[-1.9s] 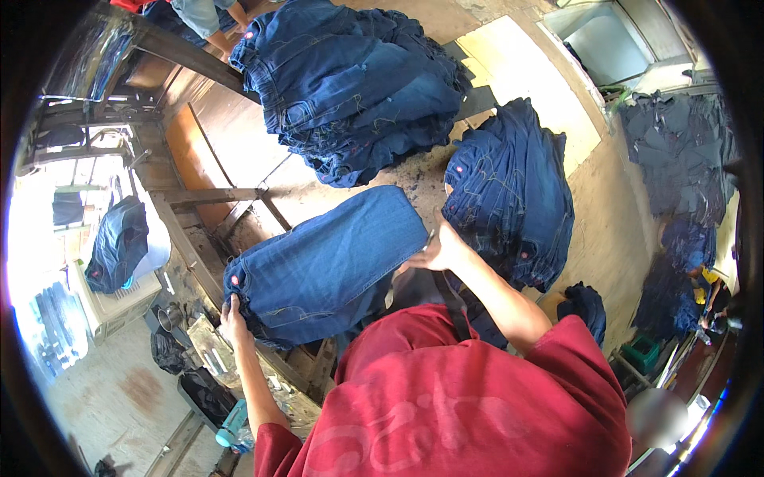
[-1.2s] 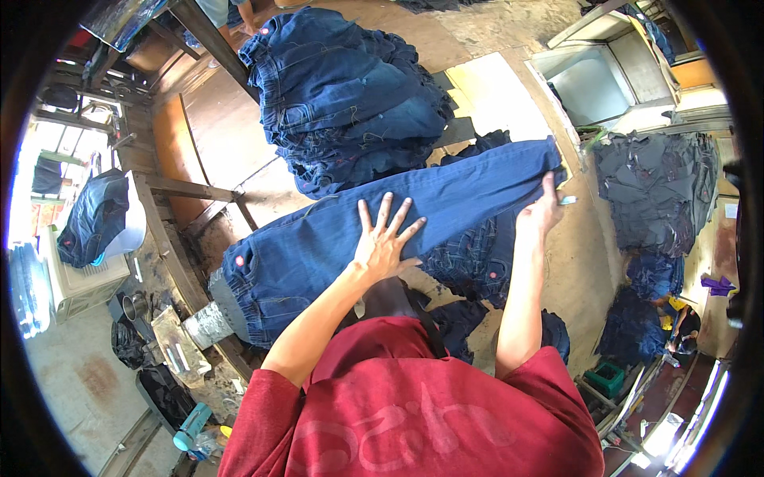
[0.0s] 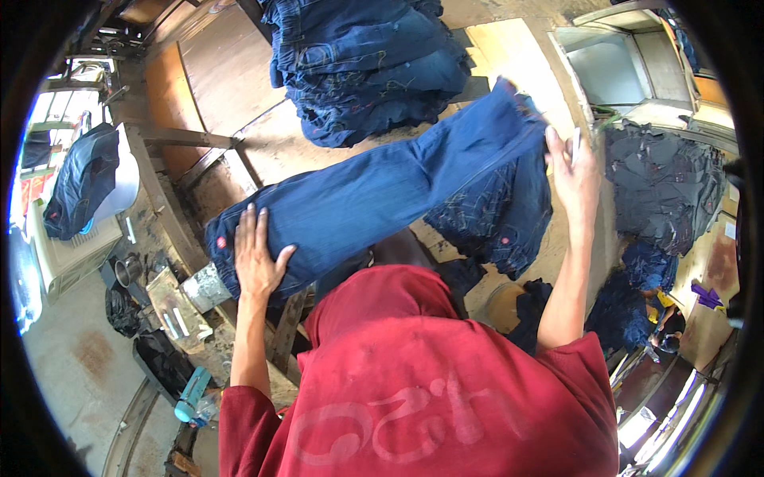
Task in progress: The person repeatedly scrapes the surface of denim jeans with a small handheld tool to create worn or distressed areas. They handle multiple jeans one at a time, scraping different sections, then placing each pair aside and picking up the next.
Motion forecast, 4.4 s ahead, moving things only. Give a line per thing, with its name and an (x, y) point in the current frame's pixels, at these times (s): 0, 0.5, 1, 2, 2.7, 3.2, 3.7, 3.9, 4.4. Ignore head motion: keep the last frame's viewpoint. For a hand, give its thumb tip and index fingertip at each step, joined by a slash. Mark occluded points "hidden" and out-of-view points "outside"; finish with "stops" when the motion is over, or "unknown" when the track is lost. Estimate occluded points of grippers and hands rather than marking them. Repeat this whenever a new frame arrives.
blue denim jeans: (364, 200) (320, 227) (316, 219) (324, 219) (324, 216) (325, 216) (323, 217) (325, 216) (318, 212)
small scraping blade: (575, 143) (362, 219) (335, 189) (347, 213) (342, 193) (345, 195) (349, 200) (349, 196) (456, 204)
left hand: (291, 245)/(260, 209) (340, 201)/(330, 171) (333, 174)/(322, 169) (340, 172)/(324, 171) (339, 171)/(326, 170) (339, 171)/(329, 169) (340, 171)/(326, 171) (339, 172)/(326, 171) (302, 176)/(295, 161)
right hand: (555, 129)/(559, 147) (363, 224)/(368, 209) (337, 201)/(335, 192) (346, 213)/(345, 207) (342, 201)/(342, 199) (345, 204)/(344, 201) (350, 208)/(349, 204) (348, 206)/(347, 202) (435, 191)/(439, 199)

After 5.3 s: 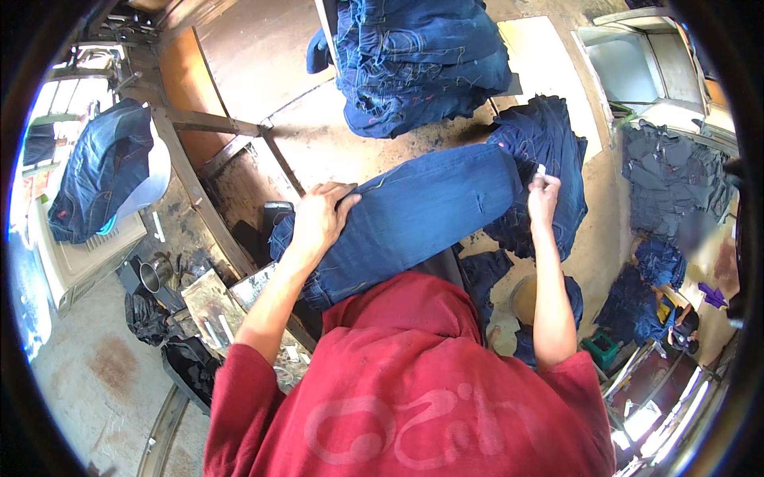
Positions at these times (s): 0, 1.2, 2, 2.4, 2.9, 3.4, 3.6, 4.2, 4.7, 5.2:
blue denim jeans: (394, 221) (391, 208) (397, 204) (397, 204) (397, 205) (398, 201) (397, 203) stops
small scraping blade: (540, 174) (365, 221) (364, 217) (366, 211) (367, 210) (370, 209) (372, 217) (370, 221) stops
right hand: (530, 171)/(532, 180) (364, 225)/(365, 223) (362, 221)/(364, 220) (363, 219)/(365, 216) (365, 219)/(367, 217) (367, 218)/(369, 214) (370, 223)/(371, 219) (370, 230)/(370, 226) stops

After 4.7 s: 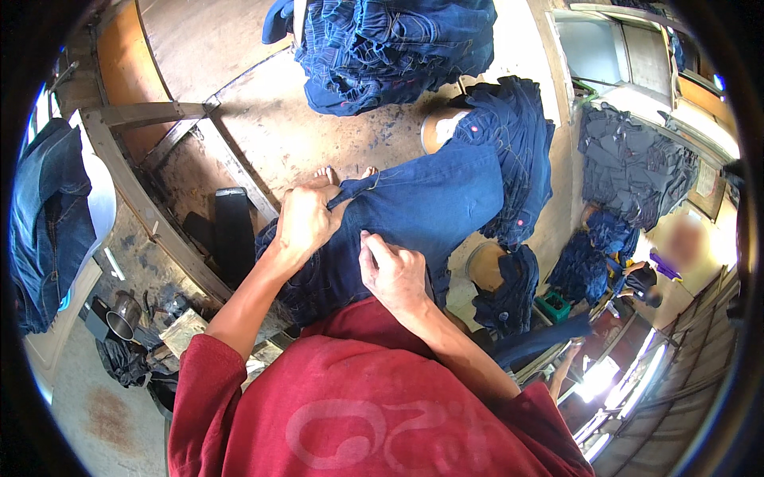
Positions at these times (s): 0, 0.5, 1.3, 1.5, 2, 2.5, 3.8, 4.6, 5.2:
blue denim jeans: (389, 218) (389, 217) (389, 216) (391, 215) (375, 225) (390, 233) (387, 239) stops
small scraping blade: (365, 237) (370, 240) (374, 239) (370, 234) (444, 231) (448, 241) (428, 258) stops
left hand: (345, 200)/(341, 193) (345, 201)/(340, 194) (345, 201)/(340, 193) (349, 199)/(338, 191) (298, 298)/(272, 297) (354, 295)/(357, 267) (347, 322)/(345, 289) (349, 328)/(345, 290) (350, 331)/(345, 294)
right hand: (367, 248)/(368, 243) (368, 247)/(370, 245) (373, 244)/(373, 241) (373, 245)/(372, 238) (440, 234)/(440, 227) (421, 236)/(427, 253) (403, 257)/(408, 269) (402, 261)/(416, 277) (400, 260)/(411, 271)

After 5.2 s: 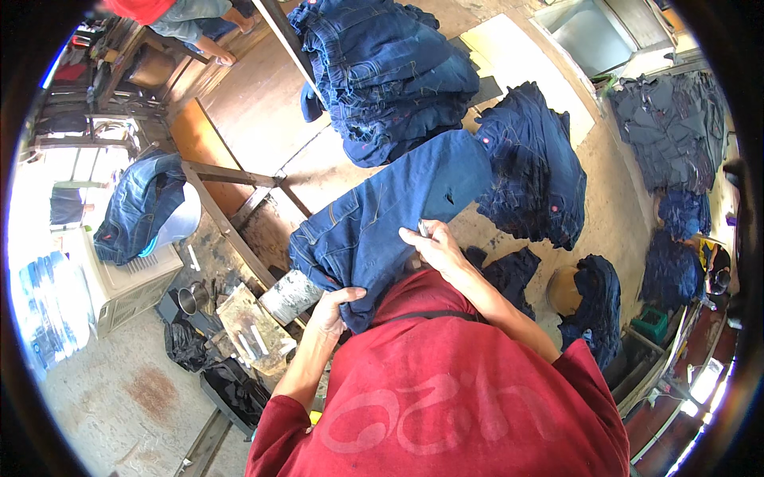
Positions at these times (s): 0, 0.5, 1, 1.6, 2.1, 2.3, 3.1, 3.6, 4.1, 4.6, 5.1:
blue denim jeans: (382, 218) (381, 216) (382, 216) (386, 216) (378, 219) (384, 212) (388, 201) (388, 203) stops
small scraping blade: (424, 229) (368, 268) (415, 242) (395, 259) (404, 235) (475, 162) (446, 183) (455, 189) stops
left hand: (360, 295)/(362, 272) (358, 293)/(358, 271) (357, 294)/(357, 266) (352, 299)/(355, 271) (336, 289)/(335, 264) (268, 247)/(232, 252) (399, 212)/(392, 211) (416, 215)/(405, 210) (435, 208)/(434, 207) (429, 206)/(432, 212) (433, 205)/(433, 215)
right hand: (398, 232)/(413, 242) (376, 267)/(387, 264) (403, 243)/(415, 244) (390, 268)/(404, 270) (406, 233)/(415, 232) (462, 167)/(476, 160) (437, 189)/(442, 185) (440, 194)/(440, 196) (438, 191)/(451, 205) stops

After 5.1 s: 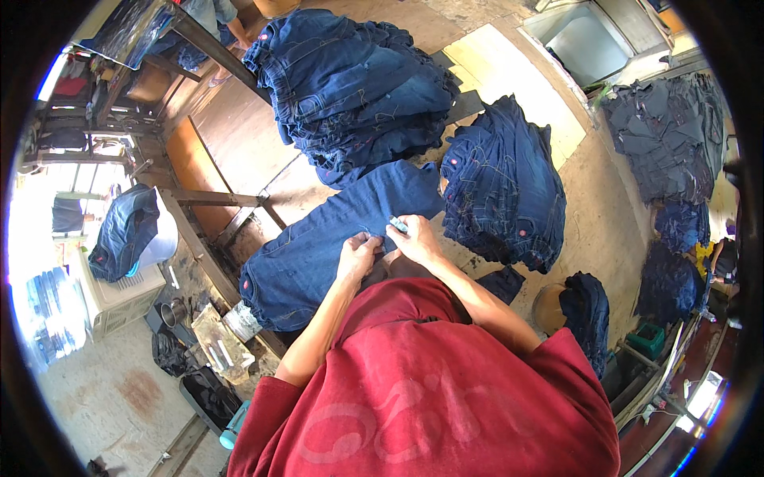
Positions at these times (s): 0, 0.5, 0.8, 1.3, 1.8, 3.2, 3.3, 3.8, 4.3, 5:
blue denim jeans: (332, 241) (332, 240) (332, 240) (344, 238) (346, 237) (389, 206) (411, 186) (355, 220) (334, 253) (336, 249)
small scraping blade: (399, 224) (405, 220) (390, 228) (401, 206) (374, 240) (447, 265) (425, 244) (346, 290) (457, 211) (323, 254)
left hand: (374, 238)/(376, 247) (372, 246)/(378, 240) (370, 264)/(364, 229) (363, 224)/(360, 217) (345, 215)/(342, 216) (398, 228)/(395, 224) (395, 167)/(405, 166) (268, 245)/(283, 236) (279, 324)/(260, 314) (330, 197)/(314, 208)
right hand: (386, 227)/(398, 235) (393, 219)/(403, 221) (390, 224)/(401, 221) (401, 208)/(404, 203) (372, 235)/(373, 232) (429, 248)/(448, 259) (402, 249)/(427, 240) (338, 303)/(347, 294) (434, 205)/(442, 223) (328, 261)/(326, 253)

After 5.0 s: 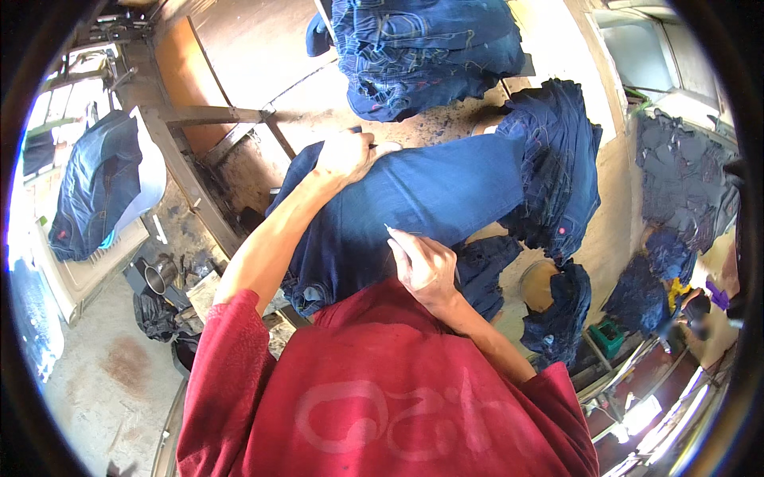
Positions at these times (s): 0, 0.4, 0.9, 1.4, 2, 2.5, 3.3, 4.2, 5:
small scraping blade: (390, 231) (369, 203) (383, 223) (393, 237) (390, 227) (394, 236) (402, 224) (417, 220) (420, 226)
left hand: (394, 147)/(364, 154) (387, 132)/(377, 126) (384, 131)/(378, 123) (384, 132)/(378, 124) (384, 132)/(378, 124) (386, 132)/(378, 125) (368, 246)/(360, 240) (391, 240)/(395, 248) (389, 253)/(392, 256)
right hand: (395, 241)/(396, 233) (372, 217)/(371, 210) (386, 234)/(384, 229) (395, 242)/(392, 240) (393, 236)/(395, 238) (396, 236)/(400, 245) (396, 227)/(403, 217) (412, 224)/(416, 214) (413, 230)/(418, 221)

